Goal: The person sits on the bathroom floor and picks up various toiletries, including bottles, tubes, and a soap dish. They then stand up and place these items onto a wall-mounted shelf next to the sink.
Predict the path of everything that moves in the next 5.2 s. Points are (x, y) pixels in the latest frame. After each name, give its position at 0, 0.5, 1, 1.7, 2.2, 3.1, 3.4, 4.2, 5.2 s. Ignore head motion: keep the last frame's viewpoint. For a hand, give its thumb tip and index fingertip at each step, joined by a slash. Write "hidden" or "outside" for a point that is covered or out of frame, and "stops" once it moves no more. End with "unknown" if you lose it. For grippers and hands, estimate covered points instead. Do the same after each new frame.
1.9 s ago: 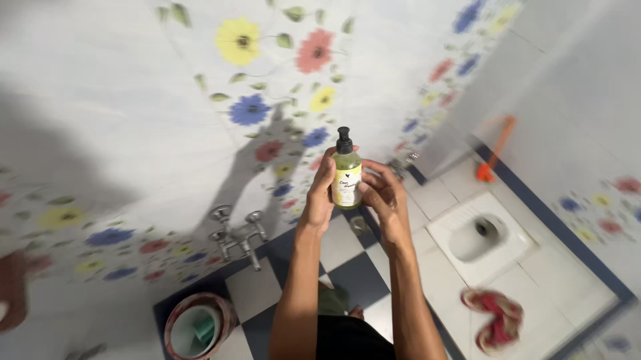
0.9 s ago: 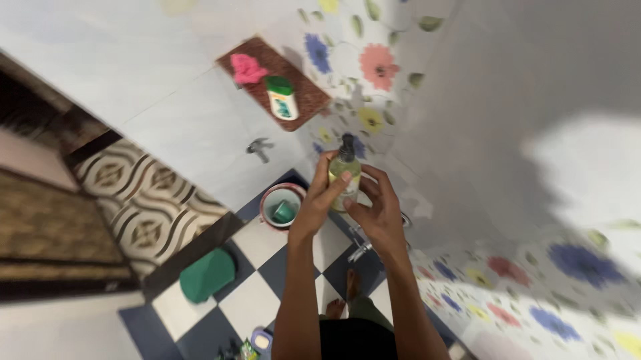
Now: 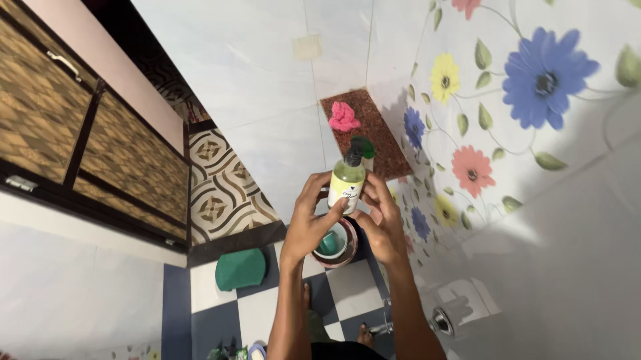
yellow-green pump bottle: (347, 183) (318, 88) (351, 80) (360, 74) stops
white bottle with green cap: (365, 153) (365, 153) (365, 153) (365, 153) (365, 153) (394, 143) (405, 144) stops
pink loofah: (344, 117) (344, 117) (344, 117) (344, 117) (344, 117) (344, 117) (344, 117) (345, 115) (338, 32)
left hand: (346, 200)/(340, 173) (323, 112)/(318, 80) (350, 90)/(348, 67) (358, 82)/(353, 76) (348, 89)/(351, 88) (387, 139)/(398, 125) (397, 137)/(404, 123) (350, 124)/(353, 108) (296, 36)/(286, 4)
right hand: (351, 212)/(359, 170) (321, 101)/(332, 79) (359, 95)/(368, 84) (362, 105)/(370, 82) (397, 116)/(390, 116) (382, 153)/(399, 159) (392, 155)/(408, 163) (383, 154)/(398, 163) (314, 63)/(312, 40)

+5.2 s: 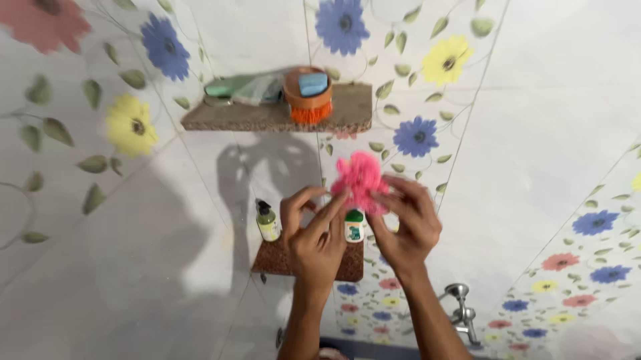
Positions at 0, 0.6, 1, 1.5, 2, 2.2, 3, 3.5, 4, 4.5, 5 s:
pink loofah: (361, 182) (301, 144) (474, 278) outside outside outside outside outside outside outside outside
left hand: (340, 205)/(343, 188) (305, 168)/(292, 141) (462, 283)/(467, 268) outside outside outside outside outside outside outside outside
right hand: (368, 206)/(376, 191) (318, 182)/(315, 155) (485, 303)/(490, 281) outside outside outside outside outside outside outside outside

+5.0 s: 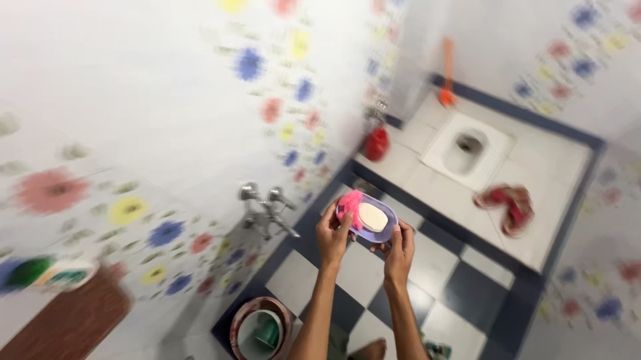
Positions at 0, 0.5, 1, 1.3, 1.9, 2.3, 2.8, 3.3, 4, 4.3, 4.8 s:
pink loofah: (350, 207) (167, 210) outside hidden hidden hidden hidden hidden hidden hidden hidden
purple soap dish with soap: (370, 217) (203, 232) outside outside hidden outside outside hidden hidden hidden hidden
left hand: (351, 213)/(345, 198) (160, 225)/(153, 198) outside unknown
right hand: (397, 225)/(390, 219) (231, 277)/(238, 219) (49, 335)/(44, 299) outside unknown

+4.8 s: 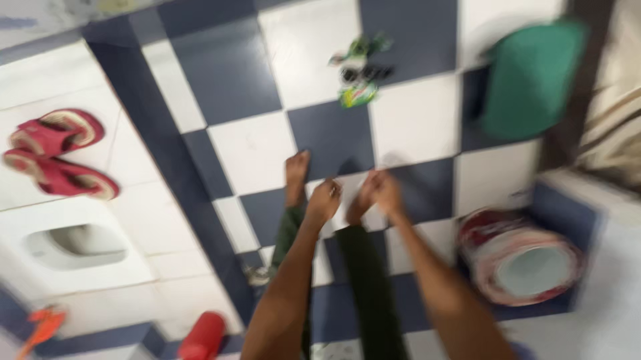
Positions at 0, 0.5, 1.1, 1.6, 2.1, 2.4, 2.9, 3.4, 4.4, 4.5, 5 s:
brown pump bottle with blue label: (351, 74) (351, 74) (327, 148) (450, 312) hidden hidden hidden hidden hidden hidden hidden
left hand: (338, 186)/(338, 183) (320, 158)/(320, 161) (330, 167)/(314, 138) (431, 286)/(449, 250) unknown
right hand: (372, 181)/(370, 173) (349, 95)/(355, 77) (345, 143)/(353, 133) (618, 215)/(514, 167) unknown

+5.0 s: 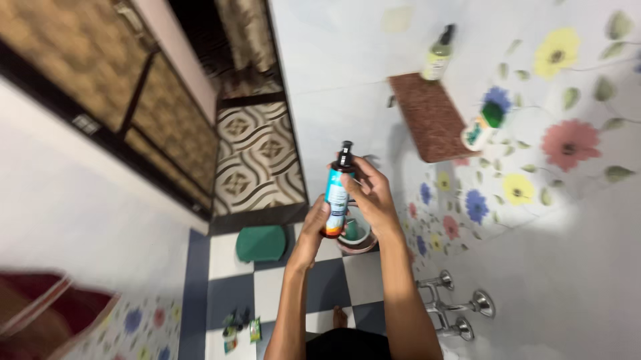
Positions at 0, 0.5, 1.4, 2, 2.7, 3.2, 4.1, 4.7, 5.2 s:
brown pump bottle with blue label: (338, 196) (398, 148) (427, 61) (455, 59) (452, 56) (455, 59) (455, 59) (456, 58) (441, 68)
left hand: (324, 202)/(342, 198) (392, 169)/(392, 154) (423, 70)/(421, 54) (435, 77)/(439, 65) (432, 74)/(435, 62) (416, 92)/(421, 83) (399, 98)/(404, 87) (443, 59)/(449, 22) (430, 55)/(427, 33)
right hand: (341, 178)/(338, 158) (390, 155)/(405, 135) (416, 69)/(436, 61) (435, 67)/(454, 63) (432, 69)/(446, 71) (414, 91)/(426, 86) (408, 108)/(425, 96) (437, 75)/(460, 66) (421, 73)/(443, 67)

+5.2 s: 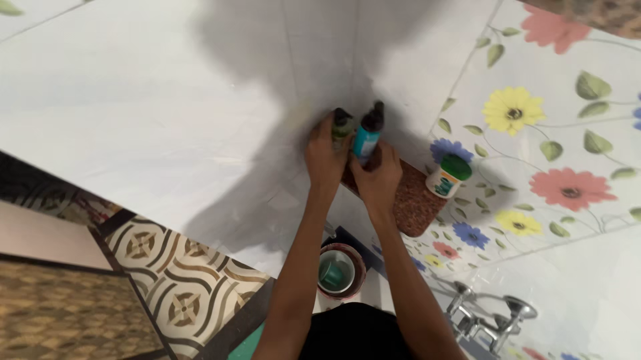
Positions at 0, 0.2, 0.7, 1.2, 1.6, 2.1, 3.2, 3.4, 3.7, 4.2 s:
yellow-green pump bottle: (342, 129) (353, 119) (353, 120) (353, 120) (353, 120) (353, 120) hidden hidden hidden hidden
brown pump bottle with blue label: (368, 138) (372, 141) (329, 130) (318, 135) (317, 137) (319, 135) hidden hidden hidden hidden
left hand: (352, 134)/(334, 112) (362, 125)/(348, 104) (337, 144)/(322, 130) (327, 158)/(316, 151) (326, 161)/(315, 156) (322, 191)/(311, 180) outside outside outside outside
right hand: (354, 156)/(373, 140) (359, 159)/(378, 141) (329, 152)/(341, 135) (325, 158)/(331, 143) (325, 162)/(332, 150) (318, 166)/(332, 151) outside outside outside outside

